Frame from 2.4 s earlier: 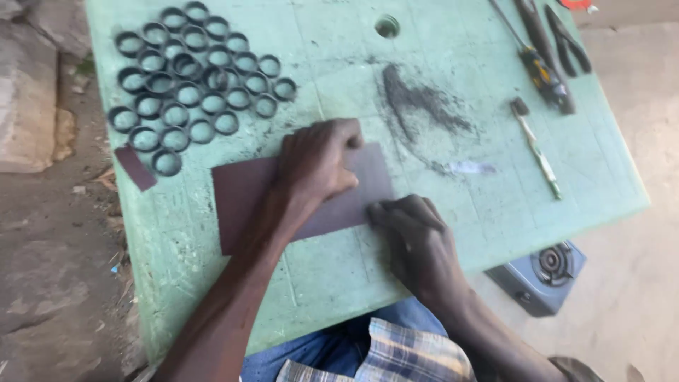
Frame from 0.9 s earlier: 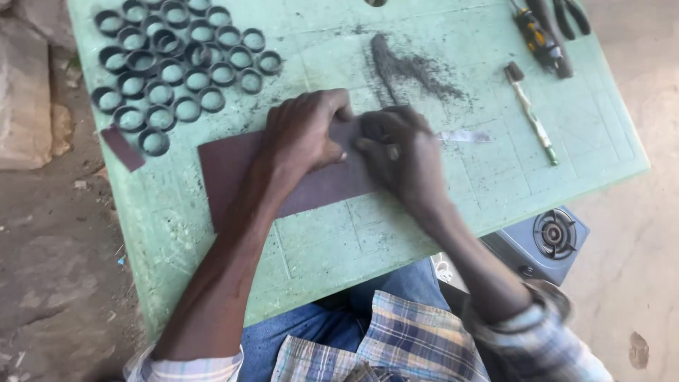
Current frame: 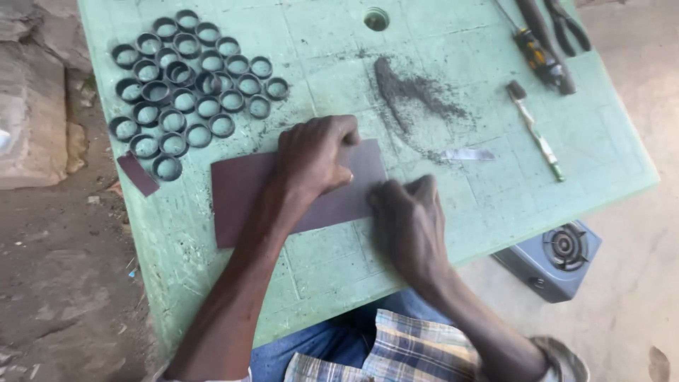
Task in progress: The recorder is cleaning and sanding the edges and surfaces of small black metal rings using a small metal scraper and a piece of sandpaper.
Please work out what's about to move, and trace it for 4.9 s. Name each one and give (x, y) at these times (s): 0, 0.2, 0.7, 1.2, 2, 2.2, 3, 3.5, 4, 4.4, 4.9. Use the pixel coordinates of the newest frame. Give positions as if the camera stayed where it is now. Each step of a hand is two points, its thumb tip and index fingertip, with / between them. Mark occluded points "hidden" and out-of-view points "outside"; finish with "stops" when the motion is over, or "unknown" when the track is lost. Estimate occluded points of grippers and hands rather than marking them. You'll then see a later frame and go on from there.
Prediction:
small black metal ring: (375, 197) hidden hidden hidden (396, 159) (402, 174) (362, 151) (366, 155) (363, 160) hidden hidden
right hand: (372, 198)/(377, 194) (368, 172)/(372, 168) (371, 172)/(375, 181) (373, 167)/(384, 168) (396, 174)/(395, 145) (424, 176)/(400, 161) (359, 177)/(364, 150) (359, 169)/(363, 156) (365, 163)/(366, 158) (380, 183)/(374, 172) (375, 181)/(370, 175)

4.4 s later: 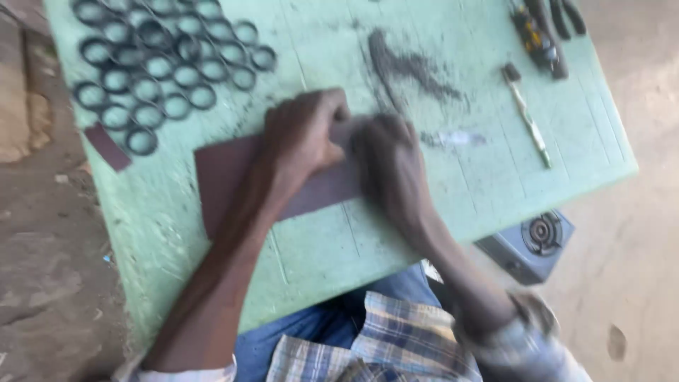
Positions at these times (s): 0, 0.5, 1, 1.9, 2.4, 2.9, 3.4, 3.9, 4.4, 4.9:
small black metal ring: hidden hidden hidden (344, 126) (354, 180) (356, 184) (358, 188) (347, 107) (394, 125) (365, 144)
left hand: (340, 145)/(339, 111) (331, 146)/(330, 112) (336, 146)/(333, 108) (335, 148)/(334, 119) (324, 135)/(327, 106) (330, 144)/(334, 114) (331, 146)/(330, 112) (335, 139)/(332, 109) (335, 147)/(329, 108) (331, 139)/(329, 104)
right hand: (366, 152)/(360, 141) (360, 151)/(356, 144) (355, 153)/(354, 144) (361, 133)/(360, 133) (364, 180)/(359, 172) (353, 134)/(352, 130) (368, 189)/(364, 184) (360, 116)/(366, 113) (418, 115)/(395, 124) (362, 160)/(360, 145)

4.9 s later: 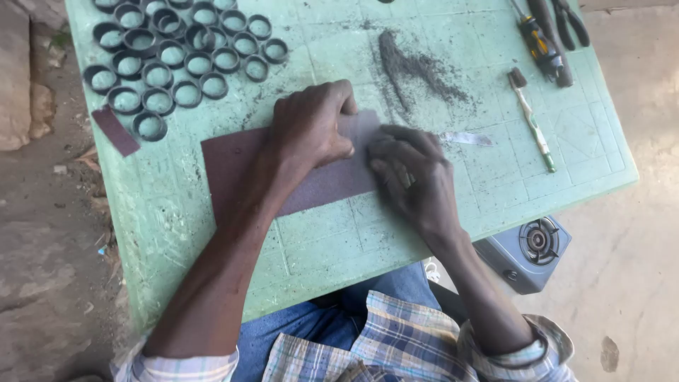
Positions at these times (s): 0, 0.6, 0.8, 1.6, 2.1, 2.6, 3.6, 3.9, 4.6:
small black metal ring: (378, 147) (366, 144) (378, 180) (372, 174) (368, 171) hidden hidden (400, 136) (373, 179)
left hand: (343, 142)/(344, 108) (338, 138)/(345, 114) (336, 139)/(343, 114) (347, 147)/(347, 121) (337, 134)/(338, 109) (351, 153)/(348, 126) (358, 140)/(356, 107) (349, 147)/(344, 116) (348, 141)/(347, 112)
right hand: (373, 163)/(373, 148) (369, 150)/(364, 139) (386, 185)/(375, 180) (366, 147)/(366, 137) (366, 169)/(370, 166) (365, 151)/(366, 146) (380, 135)/(387, 130) (421, 140)/(403, 120) (376, 183)/(375, 173)

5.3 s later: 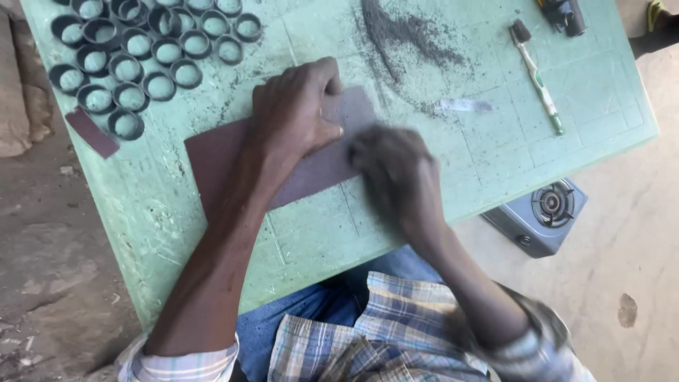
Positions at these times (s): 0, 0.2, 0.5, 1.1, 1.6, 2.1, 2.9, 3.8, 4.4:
small black metal ring: (358, 155) (356, 109) (356, 103) (358, 92) (359, 81) (405, 90) (389, 83) (395, 82) (393, 86)
small flat metal scraper blade: (463, 105) (463, 105) (463, 105) (463, 105) (463, 105) (463, 105) hidden (457, 111) (450, 97)
left hand: (331, 123)/(334, 95) (347, 139)/(340, 103) (343, 141)/(339, 105) (344, 137)/(338, 97) (347, 121)/(343, 84) (426, 129)/(433, 60) (399, 107)/(407, 65) (411, 110)/(395, 64) (392, 109)/(403, 72)
right hand: (360, 157)/(360, 156) (361, 120)/(369, 122) (368, 133)/(370, 135) (371, 152)/(367, 154) (375, 80)/(370, 73) (431, 76)/(408, 76) (473, 108)/(477, 101) (479, 118)/(483, 111) (478, 106)/(469, 94)

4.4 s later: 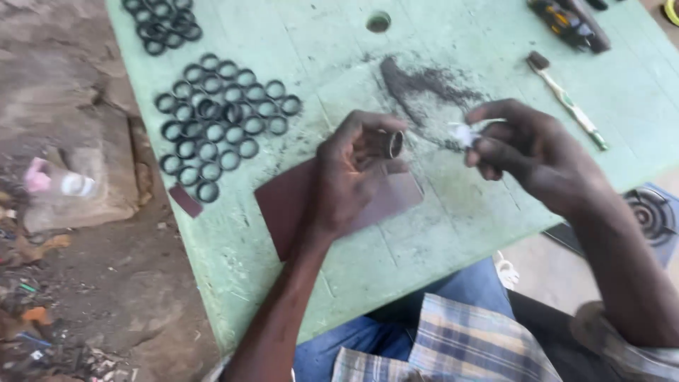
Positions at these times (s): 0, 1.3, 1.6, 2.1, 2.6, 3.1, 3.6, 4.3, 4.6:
small black metal ring: (394, 144) (408, 156) (412, 155) (412, 162) (416, 160) (417, 160) (420, 161) stops
small flat metal scraper blade: (463, 134) (416, 159) (416, 163) (458, 120) (421, 164) (423, 158) (427, 164) stops
left hand: (396, 162)/(399, 132) (420, 172)/(413, 151) (419, 175)/(413, 149) (405, 160)/(421, 159) (425, 176)/(417, 145) (423, 174)/(425, 152) stops
right hand: (483, 145)/(475, 133) (426, 152)/(432, 155) (420, 167)/(432, 185) (469, 126)/(470, 139) (430, 169)/(434, 180) (432, 150)/(437, 150) (432, 160)/(438, 169) (434, 166)/(439, 178) (431, 167)/(438, 178)

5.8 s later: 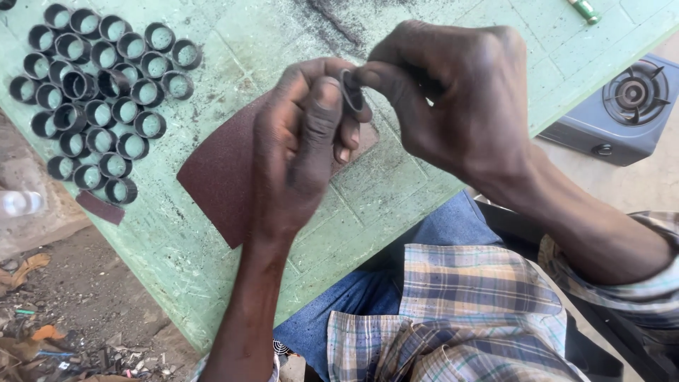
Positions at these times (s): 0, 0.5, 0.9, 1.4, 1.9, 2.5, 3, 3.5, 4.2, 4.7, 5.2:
small black metal ring: (354, 94) (353, 80) (358, 68) (308, 48) (312, 52) (309, 54) (286, 42) (285, 46) (312, 67) (314, 69) (331, 75)
small flat metal scraper blade: (362, 92) (366, 93) (368, 61) (371, 15) hidden hidden (379, 2) (344, 50) (365, 62) (343, 84) (347, 82)
left hand: (335, 94)/(359, 88) (347, 97)/(355, 74) (342, 87)/(352, 61) (312, 66)/(300, 18) (302, 60)/(297, 17) (302, 70)/(301, 29) (278, 55)/(280, 16) (280, 59)/(278, 10) (337, 86)/(317, 37) (332, 89)/(319, 38) (349, 100)/(335, 46)
right hand: (368, 71)/(378, 74) (371, 92)/(387, 114) outside/(404, 29) (386, 37)/(385, 37) (334, 39)/(334, 33) (332, 37)/(338, 38) (382, 30)/(382, 39) (366, 65)/(365, 65) (380, 57)/(379, 65) (365, 79)/(356, 98) (347, 78)/(357, 92)

